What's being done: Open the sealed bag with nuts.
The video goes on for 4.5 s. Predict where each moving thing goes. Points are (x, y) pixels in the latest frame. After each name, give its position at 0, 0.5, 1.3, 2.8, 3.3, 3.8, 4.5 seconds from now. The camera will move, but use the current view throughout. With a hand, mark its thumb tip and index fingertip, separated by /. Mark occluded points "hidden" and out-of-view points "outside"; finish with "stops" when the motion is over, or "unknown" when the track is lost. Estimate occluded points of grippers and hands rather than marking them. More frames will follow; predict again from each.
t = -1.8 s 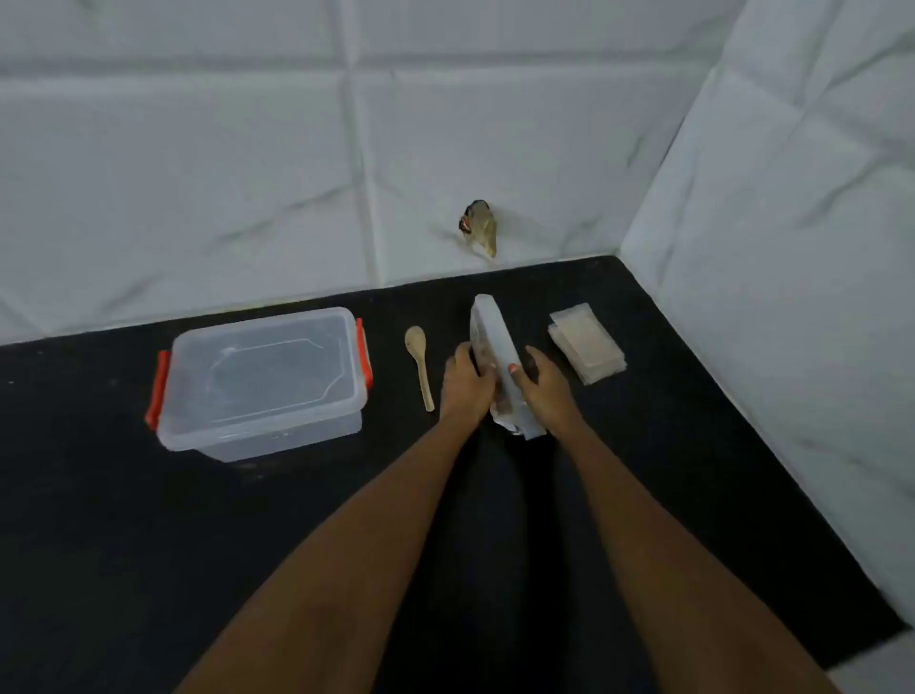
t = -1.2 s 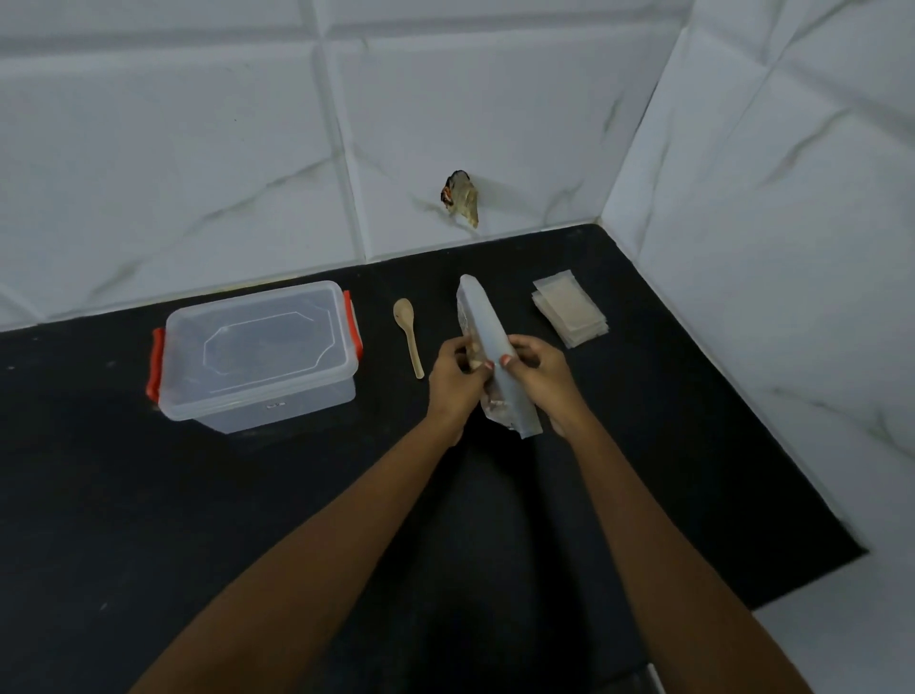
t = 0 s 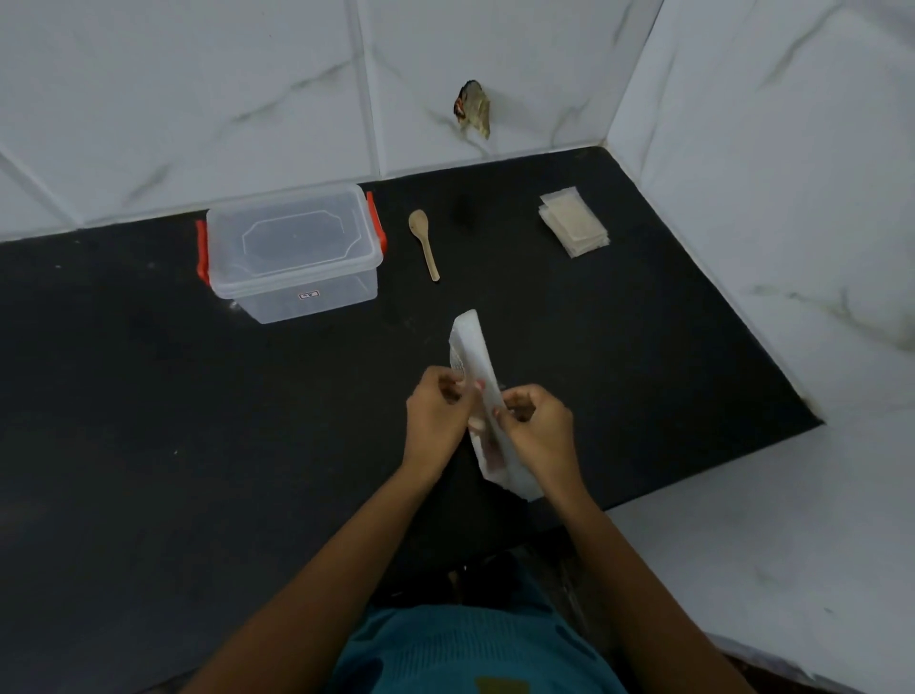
clear zip bag of nuts with blue seal: (488, 408) (484, 408) (473, 404) (474, 403) (482, 399) (498, 395) (508, 381)
left hand: (478, 380)/(464, 377) (472, 376)/(474, 382) (459, 352)/(448, 355) (462, 354)/(466, 352) (474, 372)/(470, 363) (427, 370)/(422, 370) (486, 339)/(461, 260)
right hand: (499, 406)/(499, 399) (479, 409)/(488, 394) (467, 392)/(469, 387) (465, 365)/(466, 355) (493, 365)/(491, 369) (580, 337)/(573, 331) (541, 351)/(561, 328)

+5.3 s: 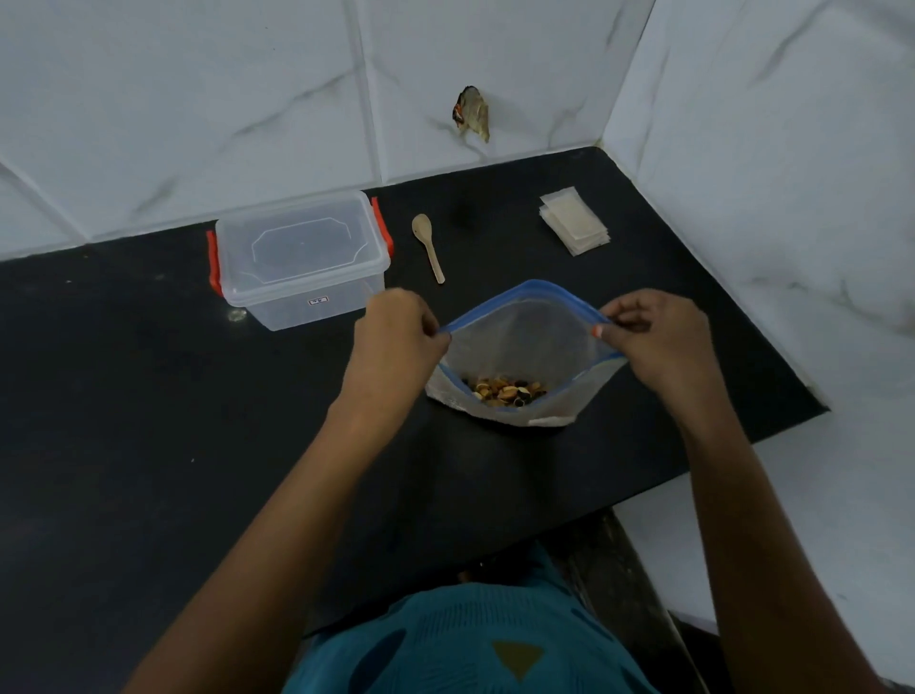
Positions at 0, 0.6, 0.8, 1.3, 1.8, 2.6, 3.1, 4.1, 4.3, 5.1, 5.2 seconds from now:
clear zip bag of nuts with blue seal: (523, 355) (525, 359) (528, 362) (533, 366) (524, 366) (529, 369) (534, 376) (529, 397) (527, 394) (528, 383) (532, 381)
left hand: (448, 324)/(442, 320) (465, 330)/(469, 346) (454, 333)/(466, 344) (446, 315)/(458, 324) (460, 355)/(468, 327) (481, 371)/(485, 355) (446, 358)/(473, 357) (491, 365)/(497, 364) (495, 360)/(498, 366) (458, 367)/(448, 342) (448, 354)/(445, 328)
right hand: (594, 326)/(596, 306) (589, 362)/(584, 356) (595, 356)/(599, 358) (640, 337)/(616, 340) (600, 364)/(600, 339) (595, 370)/(595, 358) (628, 361)/(607, 358) (582, 353)/(576, 355) (583, 343)/(573, 347) (608, 370)/(622, 347) (626, 367)/(639, 356)

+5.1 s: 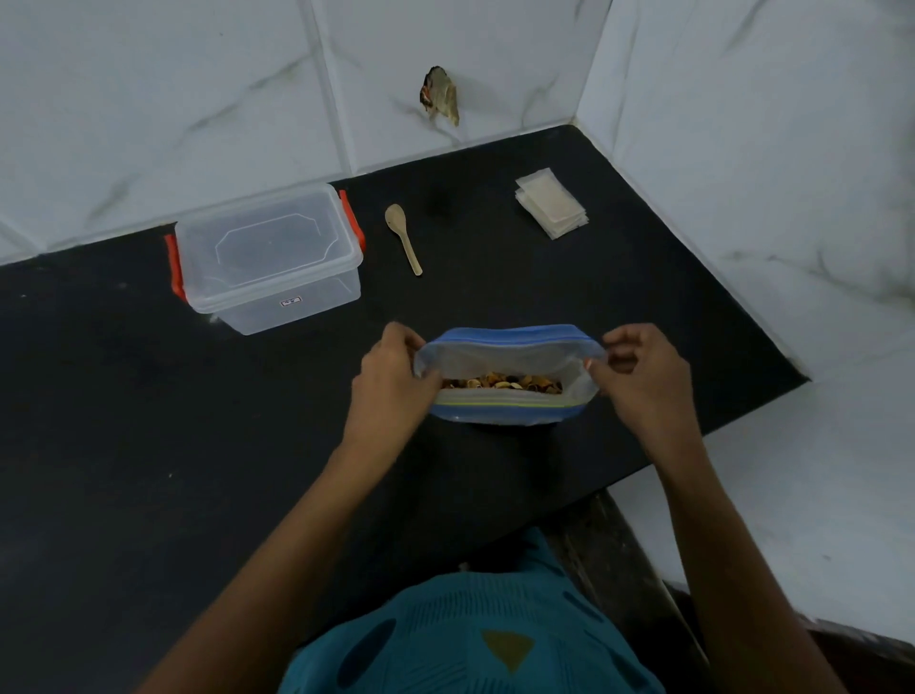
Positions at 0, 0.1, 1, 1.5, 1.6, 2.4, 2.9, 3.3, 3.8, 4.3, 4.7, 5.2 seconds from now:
left hand: (436, 364)/(425, 338) (425, 352)/(420, 325) (422, 346)/(433, 339) (446, 337)/(446, 327) (448, 336)/(450, 331) (445, 355)/(440, 350) (433, 359)/(441, 357) (438, 356)/(446, 351) (447, 371)/(456, 343) (447, 341)/(472, 345) (441, 373)/(428, 352) (430, 337)/(441, 344)
right hand: (589, 356)/(603, 333) (607, 353)/(619, 342) (604, 357)/(597, 310) (580, 345)/(566, 324) (582, 347)/(566, 327) (588, 357)/(582, 338) (585, 353)/(586, 360) (595, 366)/(589, 356) (594, 368)/(584, 344) (604, 381)/(583, 352) (588, 371)/(592, 361) (612, 350)/(600, 354)

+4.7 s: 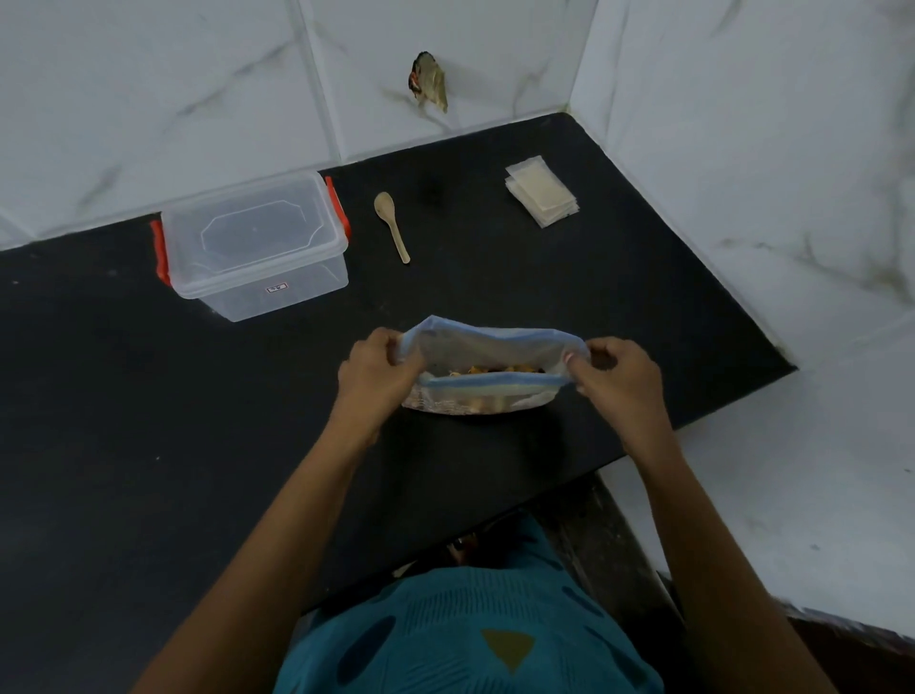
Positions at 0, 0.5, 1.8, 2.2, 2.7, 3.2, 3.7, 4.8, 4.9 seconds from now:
clear zip bag of nuts with blue seal: (490, 368) (495, 353) (496, 367) (494, 368) (493, 367) (497, 370) (505, 354) stops
left hand: (422, 357)/(409, 337) (408, 321)/(419, 328) (439, 326)/(443, 309) (443, 321)/(457, 341) (435, 329)/(436, 326) (419, 347)/(423, 359) (433, 355)/(441, 338) (427, 349)/(443, 340) (426, 347)/(443, 338)
right hand: (568, 356)/(573, 346) (591, 335)/(579, 339) (564, 342)/(553, 321) (561, 331)/(554, 313) (568, 340)/(564, 328) (579, 366)/(574, 367) (580, 347)/(570, 342) (567, 355)/(570, 343) (578, 361)/(571, 349)

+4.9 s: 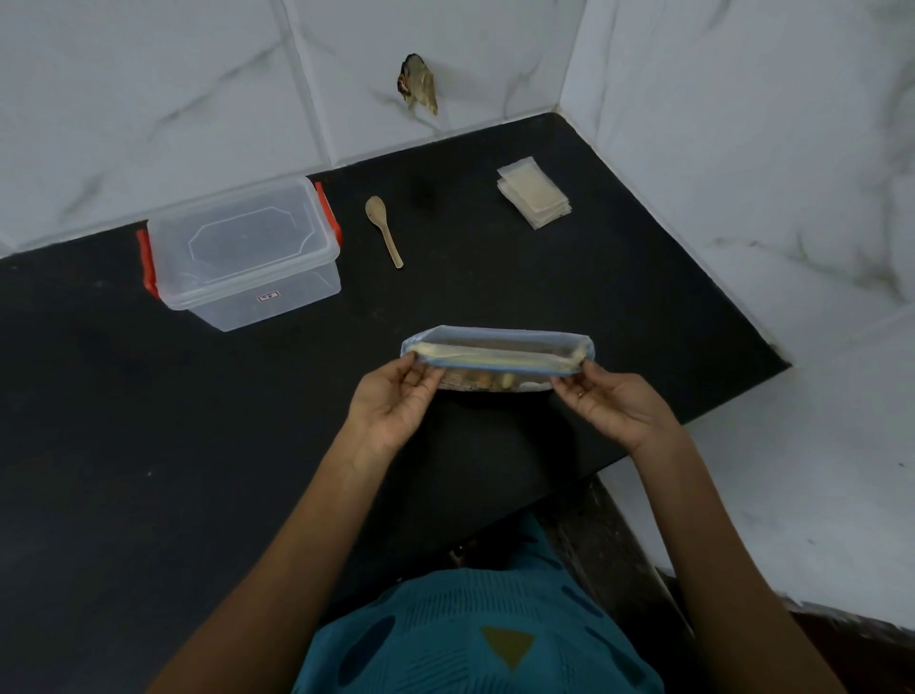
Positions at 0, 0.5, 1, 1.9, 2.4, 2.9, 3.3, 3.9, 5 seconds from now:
clear zip bag of nuts with blue seal: (497, 359) (508, 363) (508, 375) (504, 366) (500, 363) (502, 370) (498, 373) (506, 379) (506, 378)
left hand: (422, 354)/(439, 345) (429, 356)/(439, 355) (440, 345)/(451, 357) (413, 344)/(417, 340) (439, 361)/(452, 313) (445, 338)/(449, 315) (440, 328)/(441, 306) (434, 357)/(427, 369) (445, 388)/(442, 370)
right hand: (575, 365)/(568, 352) (581, 358)/(569, 356) (571, 365)/(567, 356) (582, 350)/(574, 336) (569, 362)/(568, 331) (574, 348)/(571, 330) (566, 351)/(565, 335) (580, 367)/(580, 362) (568, 382)/(569, 367)

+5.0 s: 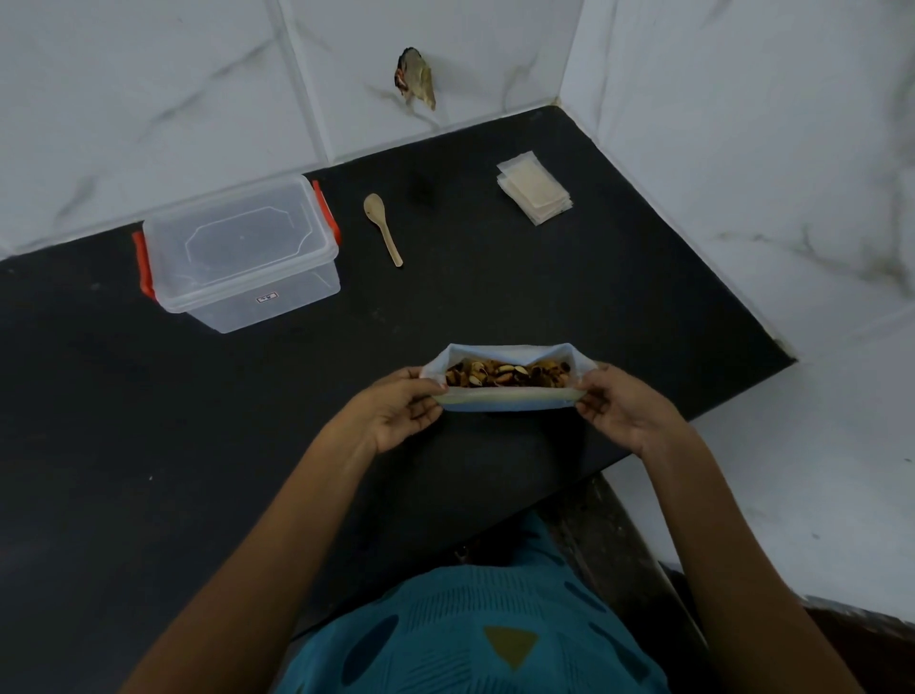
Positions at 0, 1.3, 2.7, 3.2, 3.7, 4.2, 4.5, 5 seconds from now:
left hand: (447, 389)/(443, 371) (425, 369)/(443, 367) (444, 374)/(449, 351) (453, 355)/(462, 345) (439, 360)/(439, 339) (431, 364)/(438, 370) (447, 366)/(448, 374) (456, 382)/(447, 386)
right hand: (571, 381)/(571, 365) (585, 374)/(569, 381) (578, 378)/(585, 363) (571, 368)/(567, 347) (574, 374)/(575, 357) (575, 381)/(569, 384) (585, 385)/(580, 381) (567, 387)/(572, 400)

